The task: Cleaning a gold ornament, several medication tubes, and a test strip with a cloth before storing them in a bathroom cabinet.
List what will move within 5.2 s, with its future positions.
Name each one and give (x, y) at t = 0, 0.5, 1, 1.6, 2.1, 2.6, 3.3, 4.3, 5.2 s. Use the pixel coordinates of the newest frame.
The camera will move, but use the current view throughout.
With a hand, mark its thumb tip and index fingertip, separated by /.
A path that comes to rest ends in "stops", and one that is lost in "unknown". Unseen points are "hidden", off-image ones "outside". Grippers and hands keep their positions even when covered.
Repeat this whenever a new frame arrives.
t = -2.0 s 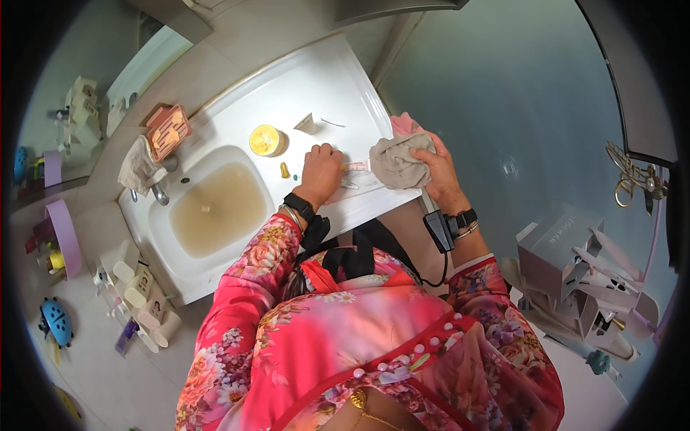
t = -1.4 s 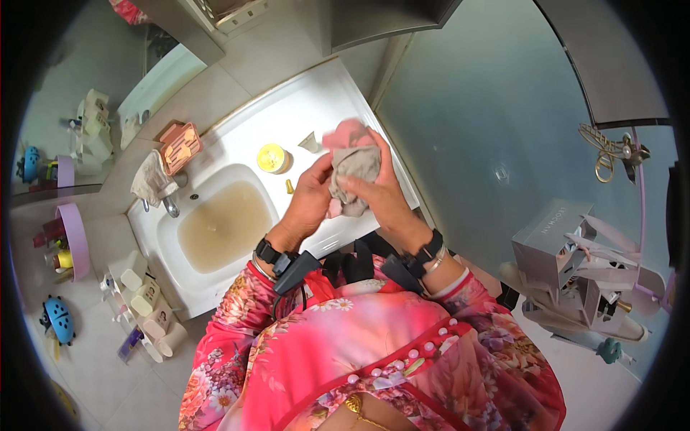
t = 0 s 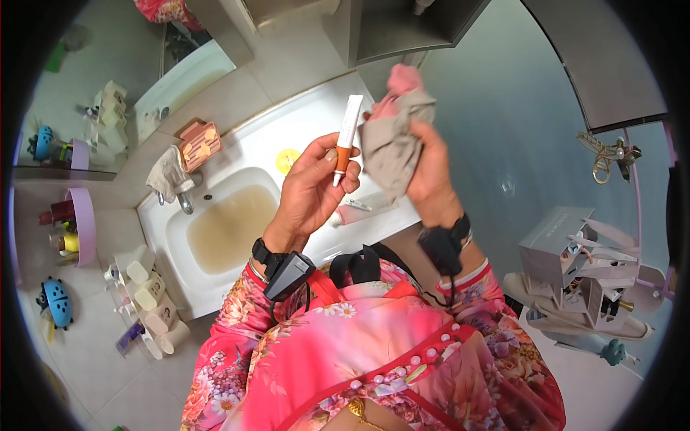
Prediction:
grey and pink cloth: (396, 131) (388, 104) (369, 139) (424, 130) (429, 153) (434, 165) (439, 180) (436, 202) (433, 200)
white and orange ointment tube: (347, 137) (363, 159) (357, 193) (361, 156) (370, 145) (380, 137) (397, 125) outside outside
left hand: (332, 150)/(344, 133) (363, 171)/(369, 156) (345, 166)/(364, 142) (354, 174)/(372, 142) (367, 163)/(381, 133) (377, 152)/(391, 126) (392, 138)/(405, 117) outside (383, 5)/(376, 0)
right hand: (408, 117)/(394, 102) (378, 101)/(390, 85) (369, 157)/(380, 120) (423, 116)/(431, 101) (431, 140)/(437, 126) (435, 155)/(441, 141) (440, 170)/(446, 155) (433, 199)/(439, 186) unknown

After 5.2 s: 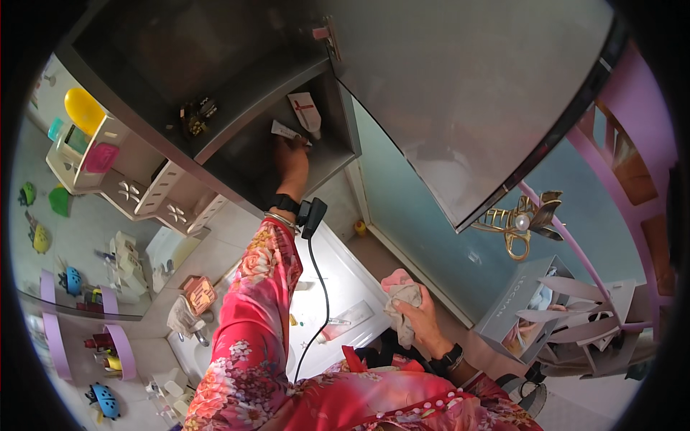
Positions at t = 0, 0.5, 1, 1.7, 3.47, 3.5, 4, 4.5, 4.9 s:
grey and pink cloth: (399, 303) (398, 302) (397, 302) (395, 301) (361, 300) (365, 297) (366, 301) (392, 280) (398, 304)
white and orange ointment tube: (288, 133) (285, 133) (291, 131) (296, 152) hidden hidden hidden (279, 170) (279, 170)
small white and green ointment tube: hidden hidden hidden hidden (344, 322) (344, 322) (332, 314) (342, 296) (315, 171)
left hand: (300, 134)/(295, 130) (295, 136)/(293, 136) (298, 138)/(290, 137) (286, 158)/(285, 159) (350, 319)/(354, 315) (352, 321)/(354, 318) (341, 315)/(350, 310) (348, 298)/(352, 298) (321, 174)/(327, 174)

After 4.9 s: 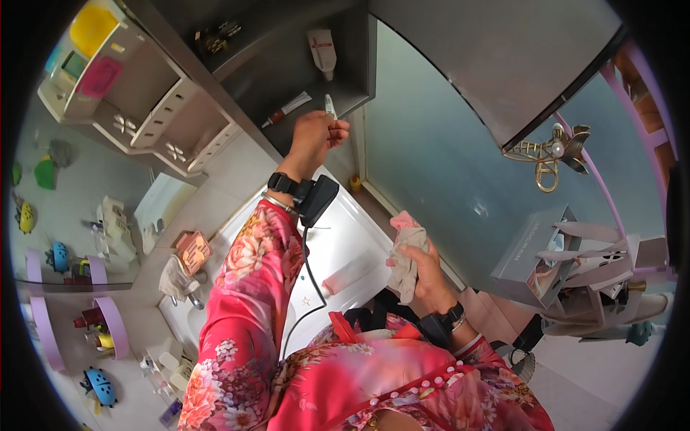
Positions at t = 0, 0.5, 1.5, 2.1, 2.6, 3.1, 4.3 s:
grey and pink cloth: (406, 252) (422, 246) (414, 257) (400, 257) (379, 237) (324, 295) (326, 245)
small white and green ointment tube: (330, 108) (349, 79) hidden hidden (351, 88) stops
large pink and white tube: (347, 276) (347, 276) (353, 272) (337, 245) (354, 257) (296, 281) (299, 219)
left hand: (330, 115)/(337, 116) (355, 92)/(362, 92) (334, 286)/(326, 275) (334, 262)/(338, 261) (349, 277)/(355, 273) (320, 282)/(323, 274) (318, 270)/(321, 253)
right hand: (403, 245)/(405, 229) (421, 237)/(420, 226) (413, 243)/(414, 231) (399, 249)/(401, 230) (356, 241)/(368, 213) (333, 277)/(320, 264) (306, 266)/(314, 235)

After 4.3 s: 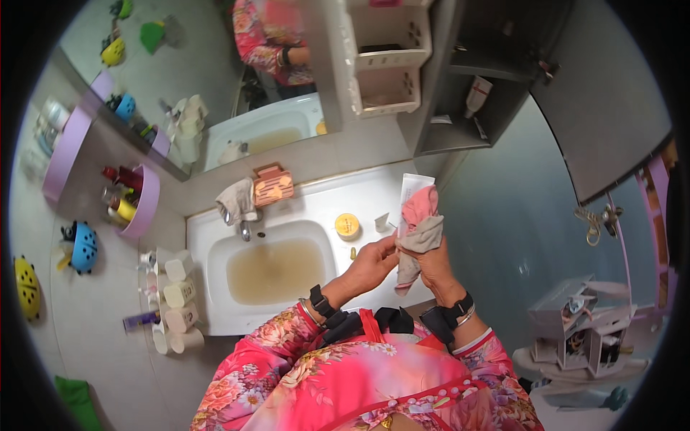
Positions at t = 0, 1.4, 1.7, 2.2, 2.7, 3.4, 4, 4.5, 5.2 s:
grey and pink cloth: (418, 232) (379, 235) (386, 230) (393, 233) (356, 246) (349, 249) (375, 233) (352, 224) (370, 230)
large pink and white tube: (412, 199) (327, 234) (339, 234) (293, 235) (305, 231) (313, 256) (296, 272) (301, 265) (158, 276)
left hand: (400, 250)/(407, 239) (329, 218)/(331, 244) (349, 227)/(352, 235) (284, 216)/(295, 214) (307, 218)/(316, 219) (318, 264)/(324, 255) (285, 252)/(298, 248) (281, 247)/(297, 239) (157, 279)/(164, 271)
right hand: (396, 241)/(409, 221) (370, 253)/(375, 238) (371, 246)/(374, 231) (382, 245)/(383, 225) (354, 271)/(352, 240) (344, 243)/(337, 233) (369, 237)/(364, 222) (342, 241)/(344, 221) (357, 237)/(360, 218)

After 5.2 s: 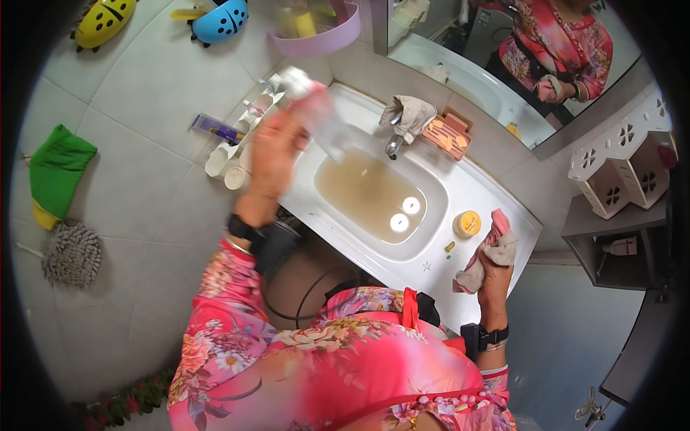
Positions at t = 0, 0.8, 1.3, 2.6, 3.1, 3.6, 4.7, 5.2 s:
grey and pink cloth: (492, 250) (486, 264) (482, 263) (479, 268) (480, 269) (477, 280) (488, 332) (485, 326)
large pink and white tube: (316, 111) (236, 89) (236, 87) (249, 91) (232, 93) stops
left hand: (298, 110)/(310, 110) (231, 89)/(234, 88) (231, 89)/(233, 90) (248, 93)/(245, 100) (240, 95)/(226, 94) (318, 117)/(316, 108) (412, 254)/(421, 248) (413, 259)/(419, 255)
right hand: (481, 246)/(491, 233) (475, 261)/(488, 249) (471, 258)/(482, 247) (465, 266)/(479, 254) (467, 268)/(478, 257) (470, 280)/(486, 268) (484, 329)/(497, 324) (480, 323)/(494, 318)

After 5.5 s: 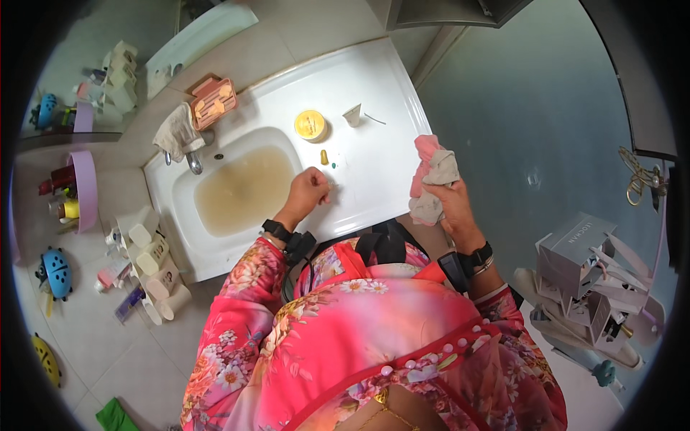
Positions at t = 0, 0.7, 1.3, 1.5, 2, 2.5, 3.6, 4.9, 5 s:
grey and pink cloth: (433, 176) (422, 147) (437, 165) (451, 166) (449, 168) (448, 167) (442, 191) (439, 178) (441, 177)
star-shaped metal hair clip: (341, 188) (391, 152) outside outside hidden hidden hidden hidden hidden
left hand: (328, 185)/(324, 181) (378, 146)/(374, 144) unknown
right hand: (425, 179)/(432, 157) (408, 151)/(416, 127) (426, 169)/(429, 155) (438, 170)/(441, 151) (438, 173)/(444, 150) (438, 176)/(444, 155) (435, 196)/(438, 177) (429, 185)/(437, 157) (429, 185)/(437, 156)

